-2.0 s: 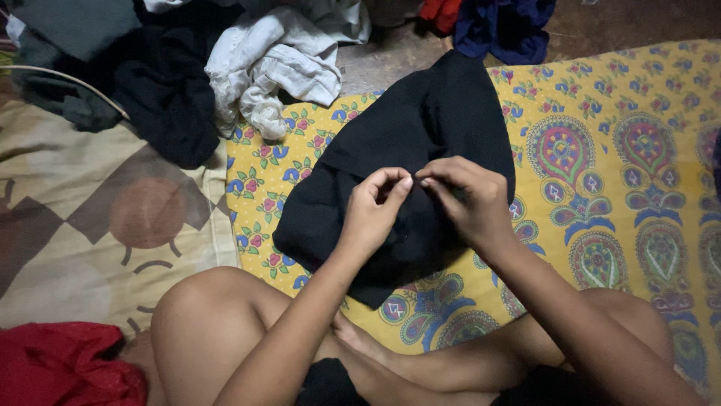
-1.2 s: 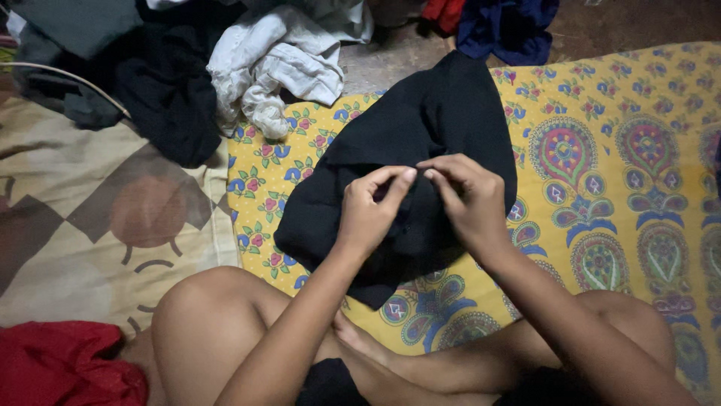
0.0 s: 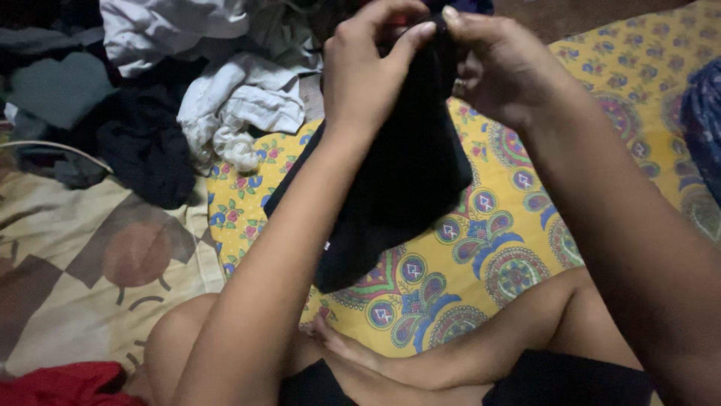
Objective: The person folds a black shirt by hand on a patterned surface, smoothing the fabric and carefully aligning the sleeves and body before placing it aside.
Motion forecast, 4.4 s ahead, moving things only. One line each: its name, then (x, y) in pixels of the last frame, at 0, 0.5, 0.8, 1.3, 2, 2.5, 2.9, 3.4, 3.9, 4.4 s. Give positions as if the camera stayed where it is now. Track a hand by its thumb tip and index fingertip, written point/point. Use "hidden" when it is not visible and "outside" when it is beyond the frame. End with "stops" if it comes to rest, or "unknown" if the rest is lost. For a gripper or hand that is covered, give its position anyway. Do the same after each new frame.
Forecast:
black shirt: (389, 152) (379, 191) (376, 198) (386, 198) (371, 198) (375, 196) (370, 196) (368, 194) (361, 191) (361, 193)
left hand: (423, 34)/(411, 19) (402, 139)/(403, 128) (374, 176)/(376, 170) (371, 260)/(379, 243) (346, 198)/(338, 202) (343, 189)/(318, 203) (358, 197)/(348, 203) (353, 190)/(339, 183) (380, 208)/(381, 198) (380, 217)/(378, 223)
right hand: (448, 24)/(434, 39) (415, 133)/(413, 131) (386, 184)/(389, 169) (413, 253)/(402, 239) (459, 179)/(454, 179) (485, 197)/(469, 196) (431, 200)/(482, 171) (437, 199)/(422, 184) (405, 200)/(400, 198) (414, 194)/(411, 196)

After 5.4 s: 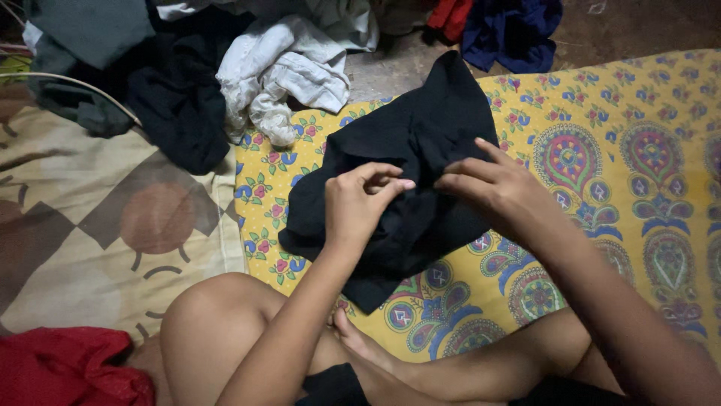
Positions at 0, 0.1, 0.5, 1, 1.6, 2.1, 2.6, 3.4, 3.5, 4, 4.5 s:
black shirt: (397, 175) (397, 175) (399, 176) (409, 176) (410, 177) (407, 176) (407, 176) (401, 177) (400, 177) (408, 180) (412, 163)
left hand: (408, 181)/(398, 169) (411, 183)/(406, 176) (414, 195)/(411, 196) (420, 216)/(421, 203) (420, 213)/(417, 203) (412, 188)/(412, 184) (398, 174)/(399, 167) (393, 175)/(400, 183) (383, 167)/(393, 173) (333, 200)/(313, 195) (309, 147)/(310, 147)
right hand: (460, 191)/(441, 183) (445, 191)/(431, 181) (431, 195)/(428, 186) (436, 212)/(431, 198) (427, 212)/(425, 198) (430, 191)/(425, 181) (421, 179)/(416, 162) (408, 188)/(417, 177) (423, 177)/(429, 168) (391, 257)/(404, 251) (493, 166)/(484, 171)

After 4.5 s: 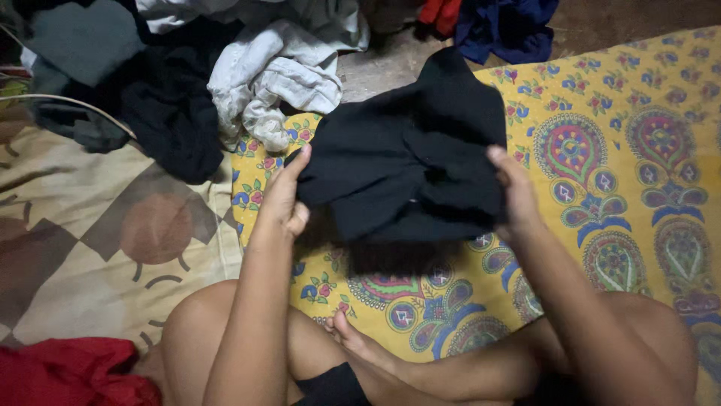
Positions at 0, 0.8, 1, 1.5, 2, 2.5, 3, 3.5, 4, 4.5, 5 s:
black shirt: (408, 158) (400, 152) (399, 153) (401, 150) (399, 146) (400, 147) (393, 157) (397, 161) (396, 164) stops
left hand: (303, 149)/(306, 148) (356, 195)/(347, 181) (343, 178)/(350, 181) (334, 167)/(356, 172) (320, 162)/(335, 148) (363, 191)/(339, 134) (434, 226)/(418, 201) (419, 238)/(410, 215) (418, 200)/(413, 201) (421, 215)/(413, 184) (404, 195)/(390, 184)
right hand: (490, 155)/(482, 161) (469, 166)/(465, 155) (474, 172)/(464, 166) (473, 168)/(449, 169) (481, 176)/(482, 176) (464, 166)/(445, 168) (456, 166)/(441, 141) (464, 160)/(440, 160) (437, 172)/(425, 182) (447, 167)/(439, 166) (436, 169)/(436, 179)

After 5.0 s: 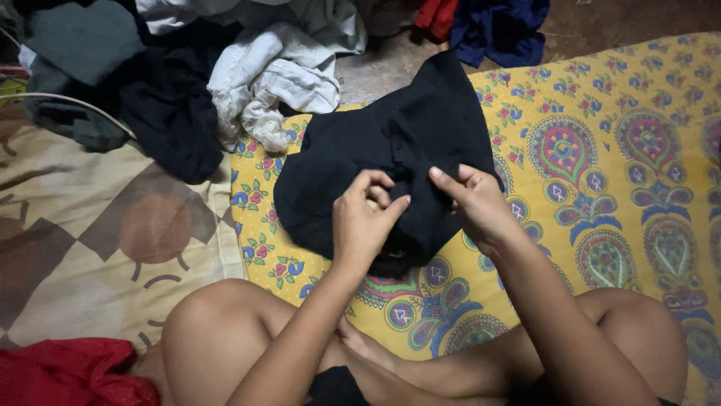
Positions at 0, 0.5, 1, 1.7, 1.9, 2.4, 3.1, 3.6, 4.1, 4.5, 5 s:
black shirt: (391, 167) (388, 166) (389, 160) (393, 165) (395, 166) (394, 155) (434, 181) (435, 143) (407, 149) (423, 144) (427, 136)
left hand: (403, 198)/(389, 187) (388, 175)/(392, 170) (330, 159)/(386, 163) (363, 228)/(339, 206) (372, 227)/(355, 203) (332, 155)/(309, 132) (460, 252)/(449, 243) (374, 190)/(368, 173) (338, 191)/(344, 188) (343, 210)/(338, 185) (366, 186)/(366, 182)
right hand: (435, 172)/(435, 182) (435, 170)/(429, 163) (407, 210)/(427, 181) (411, 218)/(422, 212) (380, 234)/(387, 216) (392, 222)/(391, 206) (496, 188)/(502, 171) (436, 117)/(431, 72) (467, 199)/(493, 184) (556, 146)/(546, 156) (402, 190)/(398, 186)

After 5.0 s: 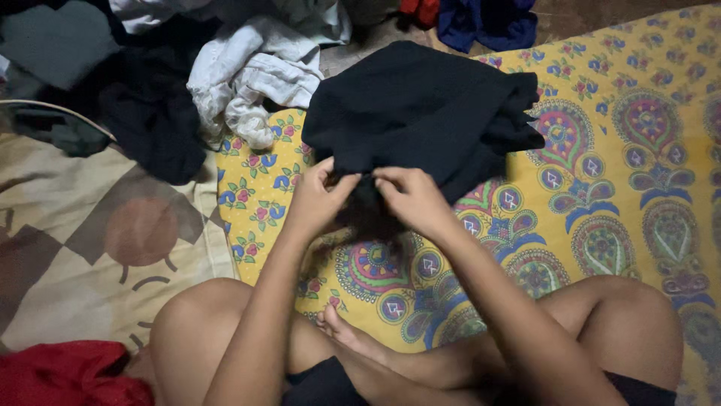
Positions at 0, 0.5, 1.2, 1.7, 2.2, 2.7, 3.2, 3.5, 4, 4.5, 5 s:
black shirt: (415, 124) (423, 125) (398, 118) (381, 119) (386, 118) (388, 123) (394, 111) (404, 111) (387, 130) (391, 81) (400, 110)
left hand: (355, 177)/(355, 173) (378, 198)/(377, 187) (323, 72)/(319, 63) (321, 151)/(276, 108) (338, 160)/(354, 133) (320, 181)/(334, 160) (323, 140)/(328, 133) (324, 183)/(323, 157) (323, 149)/(315, 136) (312, 122)/(344, 104) (305, 186)/(312, 173)
right hand: (392, 180)/(389, 176) (405, 99)/(394, 99) (346, 234)/(359, 223) (443, 160)/(448, 146) (509, 183)/(520, 171) (468, 162)/(503, 139) (527, 126)/(524, 131) (555, 133)/(543, 136) (476, 157)/(493, 151) (497, 148)/(510, 134) (511, 172)/(518, 165)

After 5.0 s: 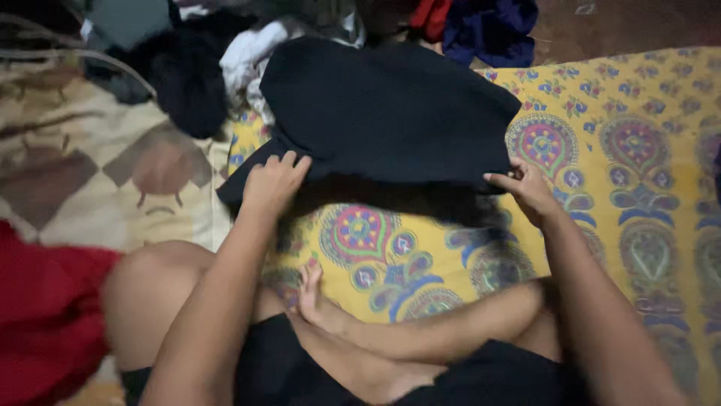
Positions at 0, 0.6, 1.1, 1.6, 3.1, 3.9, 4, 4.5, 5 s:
black shirt: (383, 118) (395, 150) (376, 158) (392, 162) (380, 186) (378, 181) (377, 176) (371, 166) (372, 170)
left hand: (294, 178)/(302, 168) (327, 176)/(328, 191) (259, 150)/(269, 148) (274, 149)/(261, 165) (374, 191)/(376, 186) (371, 131)/(364, 122) (346, 115)/(341, 104) (360, 158)/(336, 145) (375, 153)/(364, 146)
right hand: (486, 183)/(495, 178) (490, 208)/(516, 201) (481, 196)/(497, 197) (529, 171)/(561, 154) (441, 169)/(457, 148) (471, 145)/(476, 162) (480, 144)/(485, 153) (421, 138)/(419, 127) (373, 166)/(379, 172)

